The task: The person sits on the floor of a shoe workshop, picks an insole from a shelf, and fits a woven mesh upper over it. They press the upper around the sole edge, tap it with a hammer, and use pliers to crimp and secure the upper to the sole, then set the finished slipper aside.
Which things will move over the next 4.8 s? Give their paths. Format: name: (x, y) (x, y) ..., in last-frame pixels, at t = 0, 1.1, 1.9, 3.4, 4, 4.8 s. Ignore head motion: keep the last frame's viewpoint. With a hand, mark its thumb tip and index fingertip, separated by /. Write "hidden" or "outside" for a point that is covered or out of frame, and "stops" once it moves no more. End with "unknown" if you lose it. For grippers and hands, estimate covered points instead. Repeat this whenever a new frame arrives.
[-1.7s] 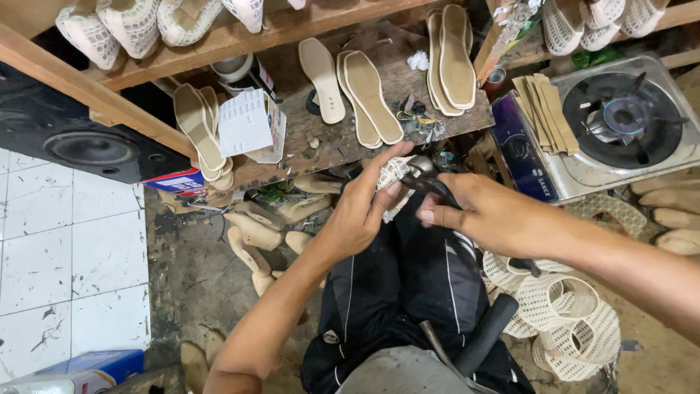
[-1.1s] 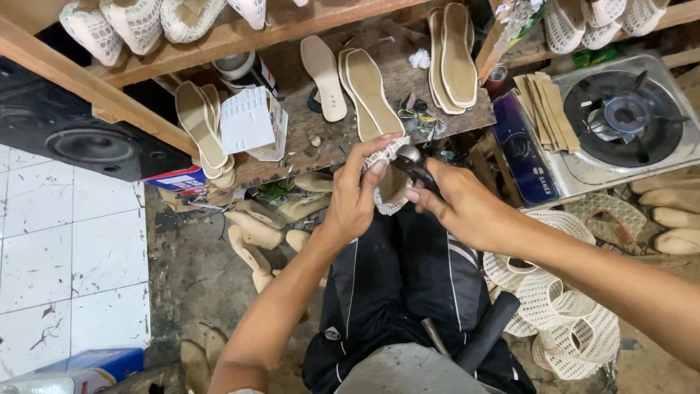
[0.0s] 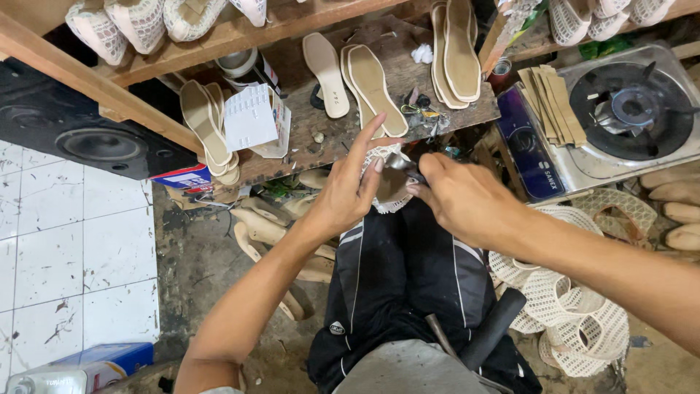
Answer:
cream mesh shoe on wooden last: (388, 181) (382, 183) (375, 186) (380, 192) (372, 193) (363, 199)
dark metal pliers: (417, 174) (407, 177) (399, 190) (396, 206) (376, 219) (360, 235)
left hand: (379, 160)/(381, 112) (369, 169)/(370, 112) (370, 169)/(368, 124) (362, 192)/(362, 144) (353, 199)/(355, 170) (335, 218)/(342, 183)
right hand: (416, 192)/(431, 175) (413, 199)/(423, 184) (409, 199)/(412, 186) (395, 225)/(408, 214) (369, 234)/(380, 227) (349, 243)/(357, 238)

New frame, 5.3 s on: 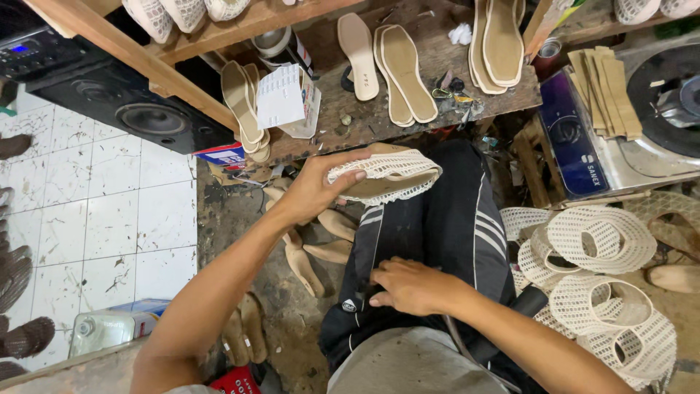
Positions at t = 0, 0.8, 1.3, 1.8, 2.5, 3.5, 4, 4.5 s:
cream mesh shoe on wooden last: (385, 177) (427, 221) (429, 225) (429, 227) (427, 231) (431, 238) stops
dark metal pliers: (374, 291) (394, 310) stops
hammer with black handle: (492, 341) (509, 335) (476, 224) (498, 229) (504, 217) (567, 274) (499, 223) (452, 208)
left hand: (359, 177)/(368, 156) (442, 164)/(451, 160) (437, 167)/(446, 145) (431, 172)/(437, 142) (418, 157)/(451, 176) (410, 152)/(457, 182) (413, 153)/(458, 181) (414, 155)/(454, 172)
right hand: (373, 295)/(377, 279) (538, 353)/(526, 318) (470, 244)/(476, 237) (479, 222)/(483, 224) (494, 229)/(500, 230) (513, 258)/(516, 242) (493, 236)/(492, 222) (462, 223)/(465, 220)

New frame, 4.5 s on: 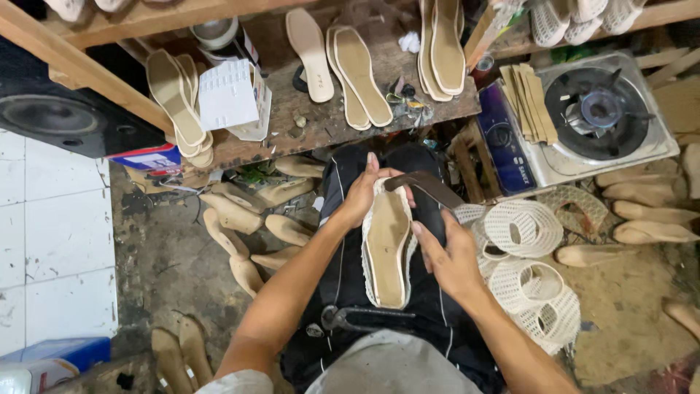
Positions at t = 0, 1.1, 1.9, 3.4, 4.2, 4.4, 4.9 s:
cream mesh shoe on wooden last: (389, 241) (389, 246) (351, 199) (412, 184) (399, 214) (396, 216) (393, 217)
hammer with black handle: (431, 212) (426, 226) (368, 94) (385, 106) stops
left hand: (370, 158)/(406, 174) (378, 159)/(413, 184) (332, 176)/(340, 151) (404, 230)/(400, 175) (403, 224)/(393, 162) (404, 214)/(402, 154) (400, 208)/(397, 160)
right hand: (422, 223)/(423, 220) (423, 235)/(425, 238) (392, 124)/(392, 109) (400, 264)/(447, 243) (396, 206)/(404, 159) (397, 199)/(405, 161) (395, 195)/(401, 164)

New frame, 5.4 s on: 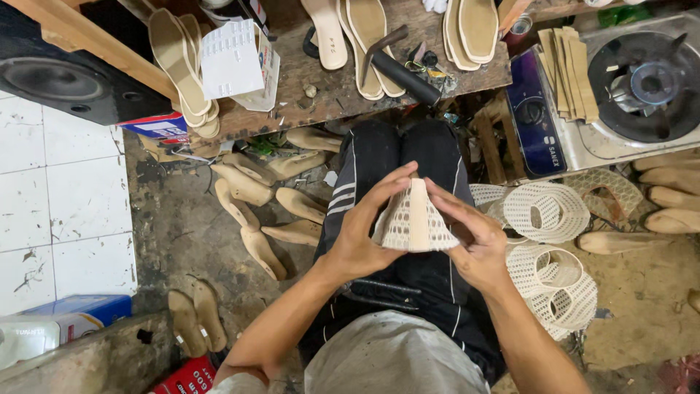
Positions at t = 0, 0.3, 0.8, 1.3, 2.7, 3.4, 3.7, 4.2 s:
cream mesh shoe on wooden last: (416, 219) (410, 246) (407, 223) (408, 226) (408, 217) (410, 215) (406, 216) (404, 219)
left hand: (420, 243)/(407, 180) (416, 268)/(400, 213) (403, 244)/(408, 190) (399, 239)/(409, 203) (421, 211)/(425, 161) (419, 193)/(420, 154) (414, 194)/(412, 157) (414, 199)/(409, 164)
right hand: (430, 234)/(432, 198) (425, 255)/(428, 231) (436, 193)/(413, 171) (419, 182)/(416, 188) (428, 189)/(424, 177) (417, 162)/(405, 154) (413, 167)/(398, 163) (407, 181)/(405, 177)

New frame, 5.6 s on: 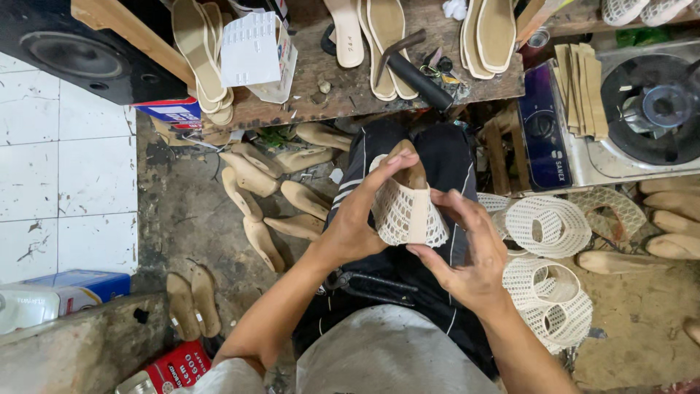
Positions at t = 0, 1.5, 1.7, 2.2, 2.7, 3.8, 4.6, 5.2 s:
cream mesh shoe on wooden last: (408, 206) (419, 166) (423, 167) (418, 169) (422, 168) (422, 158) (415, 154) (405, 160)
dark metal pliers: (370, 287) (367, 279) (406, 257) (413, 219) (410, 214) (432, 194) (440, 181) (425, 241)
left hand: (417, 231)/(399, 160) (380, 190)/(380, 165) (386, 191)/(392, 164) (383, 199)/(395, 169) (381, 199)/(393, 163) (405, 173)/(417, 137) (416, 162)/(430, 129) (414, 160)/(427, 129)
right hand: (410, 243)/(453, 190) (376, 283)/(381, 272) (396, 272)/(396, 252) (402, 231)/(409, 226) (402, 221)/(414, 220) (439, 213)/(441, 201) (445, 199)/(451, 189) (420, 259)/(416, 246)

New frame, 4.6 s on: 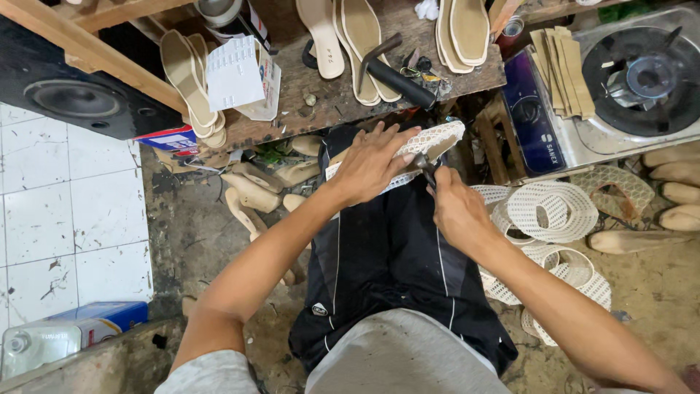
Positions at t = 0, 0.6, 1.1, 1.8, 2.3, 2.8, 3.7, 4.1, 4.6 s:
cream mesh shoe on wooden last: (402, 153) (393, 160) (392, 166) (391, 159) (388, 159) (388, 151) (384, 150) (375, 148) (380, 171)
dark metal pliers: (431, 177) (423, 238) (424, 289) stops
hammer with black handle: (393, 79) (393, 79) (389, 75) (504, 186) (445, 174) (429, 171) (431, 163) (455, 123) (400, 55)
left hand: (405, 161)/(415, 127) (402, 159)/(410, 128) (410, 168)/(409, 141) (389, 167)/(403, 137) (392, 167)/(404, 140) (354, 163)/(350, 135) (353, 164)/(347, 138) (344, 173)/(333, 145) (352, 200)/(320, 173)
right hand: (438, 194)/(442, 183) (419, 256)/(415, 244) (404, 95)/(406, 68) (455, 164)/(452, 161) (422, 182)/(426, 187) (410, 181)/(413, 179) (415, 174)/(419, 166) (450, 132)/(451, 147) (407, 65)/(418, 47)

